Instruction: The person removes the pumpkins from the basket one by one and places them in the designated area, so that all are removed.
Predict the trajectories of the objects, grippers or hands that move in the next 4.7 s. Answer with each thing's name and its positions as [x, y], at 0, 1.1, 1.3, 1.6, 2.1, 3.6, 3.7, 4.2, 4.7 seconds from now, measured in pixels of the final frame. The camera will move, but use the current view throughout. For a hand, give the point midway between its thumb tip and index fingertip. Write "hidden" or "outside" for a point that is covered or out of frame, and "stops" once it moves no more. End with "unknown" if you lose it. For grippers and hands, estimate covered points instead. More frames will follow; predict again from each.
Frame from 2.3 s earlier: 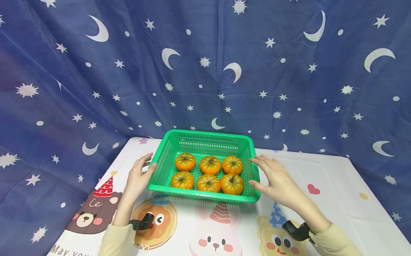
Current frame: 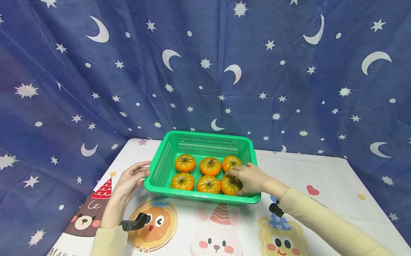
small orange pumpkin: [231, 186] [231, 186] [231, 185] [231, 183] [230, 179] [260, 162] [264, 162] [271, 161] [272, 161]
right hand: [230, 185] [229, 186] [230, 185] [229, 183] [228, 179] [259, 163] [262, 162] [269, 162] [271, 161]

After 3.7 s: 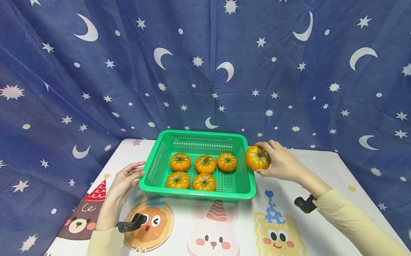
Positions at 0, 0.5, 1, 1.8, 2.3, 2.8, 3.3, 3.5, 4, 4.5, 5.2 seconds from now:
small orange pumpkin: [258, 158] [265, 157] [266, 158] [266, 163] [263, 166] [264, 166] [264, 166] [263, 166] [261, 169] stops
right hand: [256, 159] [263, 158] [265, 158] [265, 162] [263, 164] [262, 164] [263, 164] [264, 164] [265, 161] [264, 156] [256, 151]

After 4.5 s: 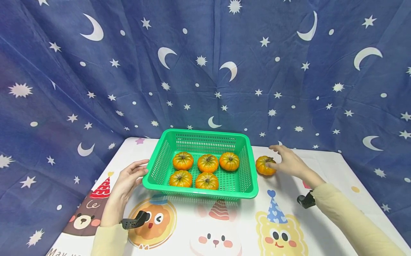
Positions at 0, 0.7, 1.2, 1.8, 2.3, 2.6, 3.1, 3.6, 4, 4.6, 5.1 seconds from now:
right hand: [267, 156] [259, 151] [250, 149] [238, 152] [231, 155] [230, 156] [226, 157] [226, 160] [227, 162] [226, 163] [225, 160]

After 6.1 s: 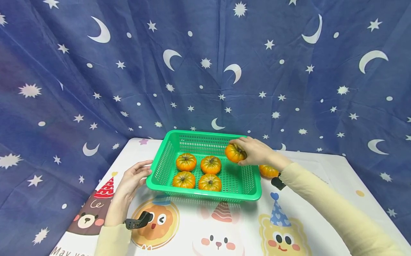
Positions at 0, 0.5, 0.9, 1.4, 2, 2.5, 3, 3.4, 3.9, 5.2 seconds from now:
small orange pumpkin: [235, 152] [247, 150] [258, 152] [272, 155] [285, 159] [294, 165] [295, 167] [293, 170] stops
right hand: [233, 153] [245, 151] [255, 152] [269, 156] [283, 161] [290, 166] [291, 168] [289, 170] [287, 171] [292, 169]

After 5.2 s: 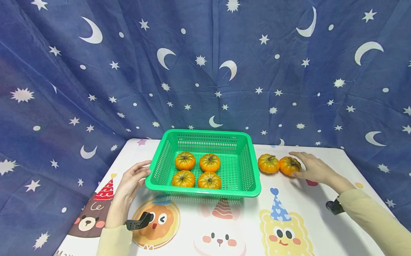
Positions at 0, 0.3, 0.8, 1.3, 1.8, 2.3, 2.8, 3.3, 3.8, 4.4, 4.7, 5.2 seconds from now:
right hand: [291, 164] [288, 160] [279, 156] [270, 151] [255, 148] [240, 148] [225, 149] [216, 148] [212, 148] unknown

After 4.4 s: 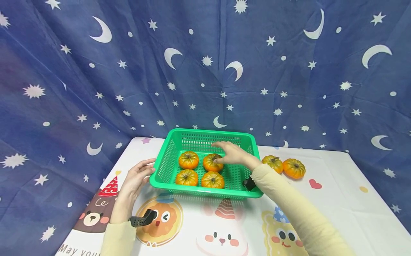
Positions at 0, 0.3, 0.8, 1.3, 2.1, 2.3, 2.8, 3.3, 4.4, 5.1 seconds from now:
small orange pumpkin: [213, 163] [213, 163] [213, 163] [214, 162] [214, 163] [215, 162] [216, 161] [219, 158] [244, 146] [269, 145]

